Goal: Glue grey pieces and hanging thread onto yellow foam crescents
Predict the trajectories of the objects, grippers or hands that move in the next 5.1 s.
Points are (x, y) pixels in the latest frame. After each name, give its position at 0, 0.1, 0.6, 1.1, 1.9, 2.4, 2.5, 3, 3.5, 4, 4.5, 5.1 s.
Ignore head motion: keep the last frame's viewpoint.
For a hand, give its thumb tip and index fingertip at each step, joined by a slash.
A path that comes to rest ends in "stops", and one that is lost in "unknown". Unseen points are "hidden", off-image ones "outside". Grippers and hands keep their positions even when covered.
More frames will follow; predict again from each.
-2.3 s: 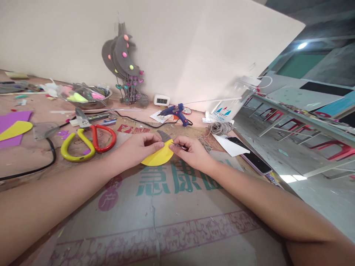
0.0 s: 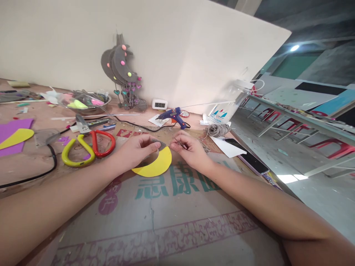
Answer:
yellow foam crescent with grey piece and thread: (156, 166) (157, 164) (174, 141) (174, 136) (175, 140) (178, 143) (182, 148) (174, 138) (174, 143) (166, 138) stops
blue hot glue gun: (174, 115) (174, 115) (174, 115) (174, 115) (174, 115) (174, 115) (174, 115) (170, 112) (180, 106) (199, 132) (186, 150) (183, 152)
small thread snips: (183, 146) (182, 140) (179, 155) (188, 148) (188, 139) (191, 133) hidden hidden hidden (179, 145) hidden hidden
left hand: (162, 145)/(159, 149) (161, 143)/(159, 147) (163, 143)/(161, 141) (157, 138)/(154, 148) (160, 141)/(151, 151) (162, 144)/(156, 152) (163, 148)/(159, 154) (161, 141)/(156, 147) (159, 137)/(153, 148) (154, 133)/(150, 145) (156, 134)/(149, 147) (155, 135)/(149, 148)
right hand: (172, 144)/(172, 148) (174, 141)/(175, 147) (175, 154)/(176, 153) (176, 147)/(181, 139) (178, 136)/(181, 145) (191, 122)/(180, 127) (187, 124)/(177, 127) (181, 119)/(181, 116) (177, 114)/(180, 113) (190, 139)/(189, 142) (180, 156)/(183, 157) (178, 158)/(180, 154)

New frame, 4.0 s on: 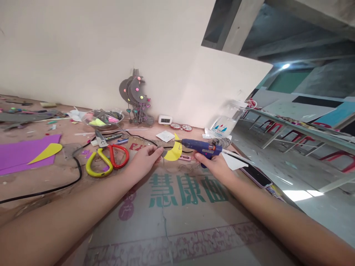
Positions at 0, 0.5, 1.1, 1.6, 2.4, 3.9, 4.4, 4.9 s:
blue hot glue gun: (203, 148) (193, 164) (191, 165) (191, 165) (192, 164) (193, 162) stops
right hand: (196, 153)/(194, 156) (187, 168)/(190, 169) (185, 171)/(187, 166) (185, 171)/(187, 167) (186, 170)/(187, 166) (186, 166)/(186, 161) stops

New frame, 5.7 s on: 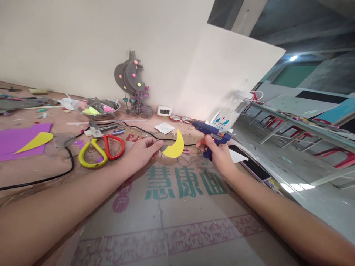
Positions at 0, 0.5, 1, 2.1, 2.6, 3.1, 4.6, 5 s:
yellow foam crescent with grey piece and thread: (176, 149) (179, 151) (175, 142) (172, 137) (173, 136) (175, 152) (177, 156) (175, 153)
blue hot glue gun: (211, 132) (184, 119) (179, 122) stops
left hand: (164, 141)/(157, 152) (166, 142)/(159, 152) (163, 137)/(158, 148) (164, 141)/(161, 145) (164, 142)/(161, 145) (171, 156)/(172, 154) (171, 165)/(171, 158) (170, 163)/(170, 160)
right hand: (206, 137)/(200, 145) (181, 123)/(183, 124) (190, 129)/(187, 125) (167, 170)/(171, 153) (169, 164)/(168, 166) (179, 149)/(177, 152) stops

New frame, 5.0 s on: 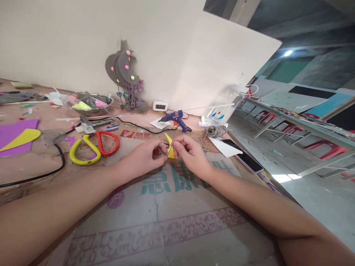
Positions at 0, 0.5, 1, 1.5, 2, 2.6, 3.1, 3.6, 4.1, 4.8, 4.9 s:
yellow foam crescent with grey piece and thread: (170, 148) (169, 144) (167, 141) (171, 138) (173, 137) (170, 131) (169, 139) (171, 148) (173, 149) (170, 154) (169, 154)
left hand: (166, 157)/(166, 155) (166, 154)/(167, 153) (162, 157)/(162, 155) (164, 146)/(167, 146) (160, 142)/(164, 142) (159, 139)/(158, 138) (158, 142)/(162, 142) (168, 158)/(168, 150) (169, 155)/(166, 152) (165, 147)/(166, 140) (163, 145)/(165, 138)
right hand: (175, 143)/(173, 147) (174, 144)/(172, 148) (172, 150)/(170, 153) (173, 147)/(171, 151) (170, 153)/(169, 145) (161, 164)/(165, 152) (173, 150)/(168, 151) (176, 144)/(175, 149) (177, 140)/(176, 143) (172, 146)/(171, 149) (171, 147)/(170, 149)

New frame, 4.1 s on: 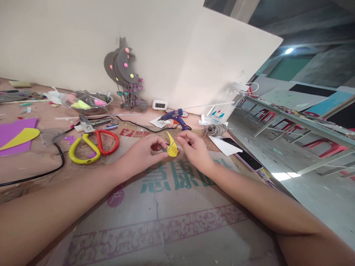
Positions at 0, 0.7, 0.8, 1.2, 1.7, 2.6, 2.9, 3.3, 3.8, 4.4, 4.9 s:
yellow foam crescent with grey piece and thread: (172, 148) (170, 152) (169, 152) (168, 153) (169, 155) (169, 153) (170, 153) (169, 153) (171, 154) (177, 152) (178, 154)
left hand: (168, 153)/(166, 151) (164, 145)/(166, 139) (163, 143)/(165, 137) (160, 142)/(165, 135) (162, 144)/(167, 137) (162, 141)/(164, 141) (164, 145)/(162, 151) (163, 142)/(160, 150) (163, 143)/(157, 151) (163, 140)/(159, 148) (163, 141)/(159, 149)
right hand: (177, 139)/(176, 141) (172, 145)/(171, 147) (171, 145)/(170, 148) (173, 143)/(172, 147) (172, 144)/(170, 147) (170, 147)/(169, 147) (170, 146)/(169, 147) (170, 147)/(169, 147) (174, 142)/(171, 145) (183, 131)/(180, 136) (173, 143)/(168, 134)

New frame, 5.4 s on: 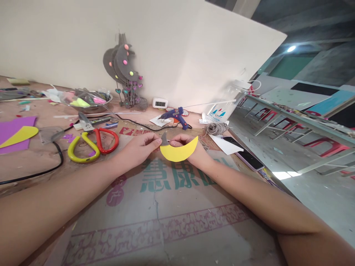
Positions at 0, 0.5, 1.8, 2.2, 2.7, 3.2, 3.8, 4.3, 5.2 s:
yellow foam crescent with grey piece and thread: (179, 152) (179, 150) (179, 140) (180, 138) (180, 137) (180, 137) (180, 137) (180, 137) (177, 137)
left hand: (163, 140)/(158, 149) (162, 141)/(158, 150) (163, 142)/(156, 148) (157, 130)/(161, 138) (158, 134)/(157, 131) (151, 128)/(151, 141) (159, 135)/(159, 137) (157, 134)/(159, 136) (159, 134)/(156, 142)
right hand: (170, 142)/(171, 145) (171, 141)/(171, 143) (172, 143)/(172, 148) (176, 139)/(176, 147) (176, 138)/(176, 146) (176, 138)/(176, 146) (175, 138)/(176, 146) (175, 139)/(176, 147) (173, 146)/(171, 129)

